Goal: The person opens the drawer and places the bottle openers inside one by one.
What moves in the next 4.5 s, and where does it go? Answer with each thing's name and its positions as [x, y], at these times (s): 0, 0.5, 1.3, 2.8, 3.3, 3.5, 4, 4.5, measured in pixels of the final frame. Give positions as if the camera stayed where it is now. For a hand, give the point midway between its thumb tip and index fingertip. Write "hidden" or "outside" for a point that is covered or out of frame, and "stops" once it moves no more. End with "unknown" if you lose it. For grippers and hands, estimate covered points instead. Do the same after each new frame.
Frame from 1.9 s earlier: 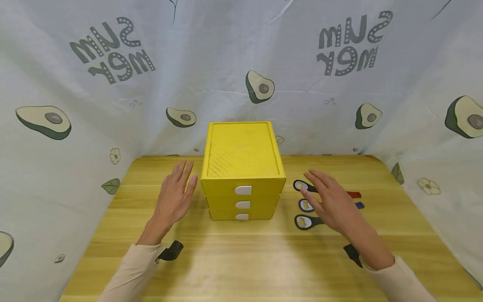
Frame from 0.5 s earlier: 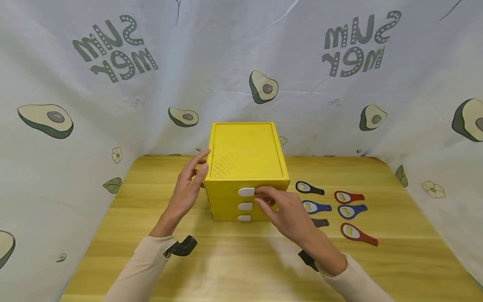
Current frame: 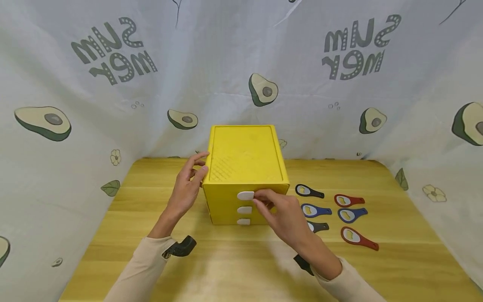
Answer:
yellow plastic drawer with white handle: [246, 193] [246, 193] [246, 198] [247, 212] [248, 217] [248, 220] stops
right hand: [263, 203] [262, 201] [263, 209] [263, 237] [265, 246] [266, 252] [266, 258] [271, 260]

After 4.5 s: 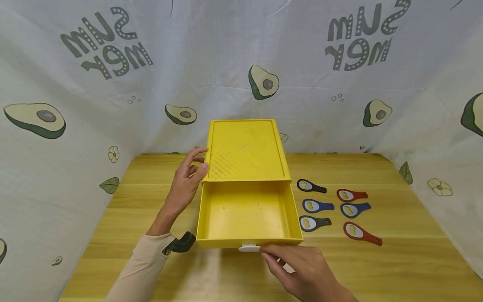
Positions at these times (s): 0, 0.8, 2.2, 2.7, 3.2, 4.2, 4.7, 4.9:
red bottle opener: [361, 233] [361, 233] [360, 233] [359, 233] [358, 233] [349, 223] [342, 212] [336, 211]
right hand: [272, 261] [319, 250] [371, 238] [372, 237] [370, 238] [362, 229] [356, 220] [350, 219]

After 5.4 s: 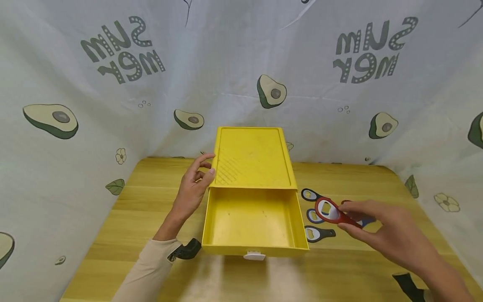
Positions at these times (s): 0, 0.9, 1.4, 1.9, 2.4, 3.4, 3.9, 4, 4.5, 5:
red bottle opener: [337, 215] [296, 208] [269, 208] [244, 213] [237, 219] [230, 223] stops
right hand: [351, 224] [308, 216] [280, 217] [255, 221] [252, 223] [257, 222] [280, 205] [286, 203] [318, 196] [321, 208]

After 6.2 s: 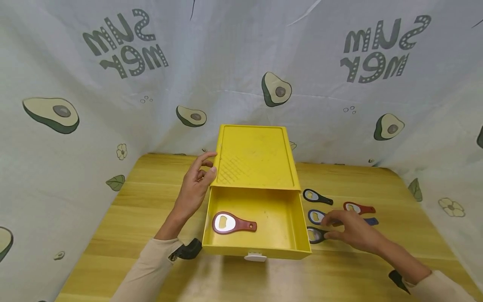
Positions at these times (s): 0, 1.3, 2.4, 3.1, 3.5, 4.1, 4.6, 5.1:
black bottle opener: [319, 235] [319, 233] [322, 209] [323, 202] [330, 196] [309, 199] [288, 202] [269, 205]
right hand: [333, 235] [331, 239] [338, 218] [339, 212] [346, 208] [325, 211] [304, 213] [285, 216]

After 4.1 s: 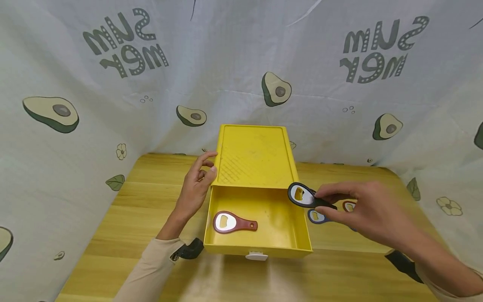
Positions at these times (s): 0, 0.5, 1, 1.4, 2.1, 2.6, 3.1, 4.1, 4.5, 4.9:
yellow plastic drawer with white handle: [257, 225] [257, 225] [257, 225] [257, 225] [257, 225] [257, 225] [257, 225] [258, 225] [257, 222] [256, 214]
black bottle opener: [310, 198] [289, 201] [270, 204] [267, 206] [269, 215] stops
right hand: [325, 209] [305, 212] [286, 215] [281, 217] [288, 215] [301, 243] [296, 274] [271, 266] [271, 253] [270, 236]

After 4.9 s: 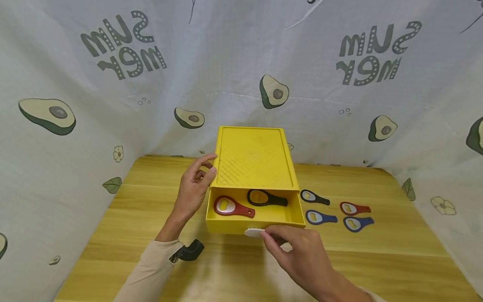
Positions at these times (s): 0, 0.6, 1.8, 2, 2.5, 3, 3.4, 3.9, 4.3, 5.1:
yellow plastic drawer with white handle: [255, 216] [254, 205] [254, 197] stops
yellow plastic drawer with white handle: hidden hidden [251, 212] [251, 212] [251, 212] [250, 212] [250, 213] [251, 218] [251, 221] [251, 230]
right hand: [269, 237] [269, 217] [269, 203] [270, 204] [267, 214] [264, 217] [265, 219] [265, 230] [265, 237] [263, 253]

